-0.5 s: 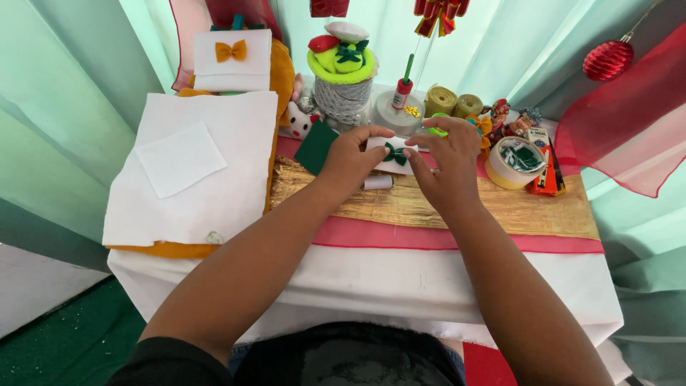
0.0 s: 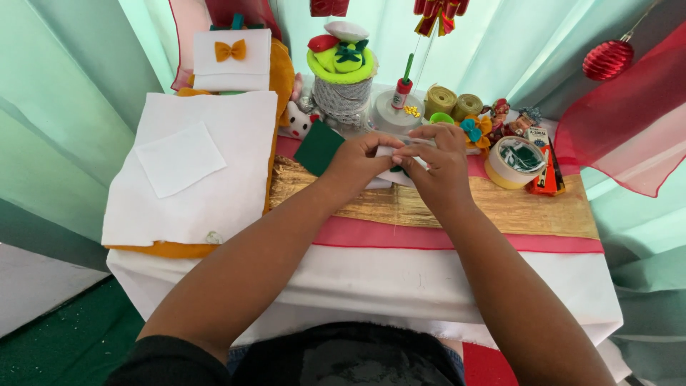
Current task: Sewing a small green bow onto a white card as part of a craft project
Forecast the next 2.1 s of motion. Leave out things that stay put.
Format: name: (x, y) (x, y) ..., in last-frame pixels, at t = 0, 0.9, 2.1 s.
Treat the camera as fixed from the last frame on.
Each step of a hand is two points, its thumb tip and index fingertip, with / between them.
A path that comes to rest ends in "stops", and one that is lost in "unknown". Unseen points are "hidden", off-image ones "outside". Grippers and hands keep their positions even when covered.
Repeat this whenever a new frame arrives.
white felt card with green bow: (396, 163) (403, 151) (394, 147)
needle with white thread: hidden (436, 161) (444, 138)
left hand: (395, 161)/(403, 145) (396, 149)/(394, 126) (388, 145)/(394, 125)
right hand: (396, 153)/(399, 149) (404, 159)/(410, 168) (453, 145)/(450, 157)

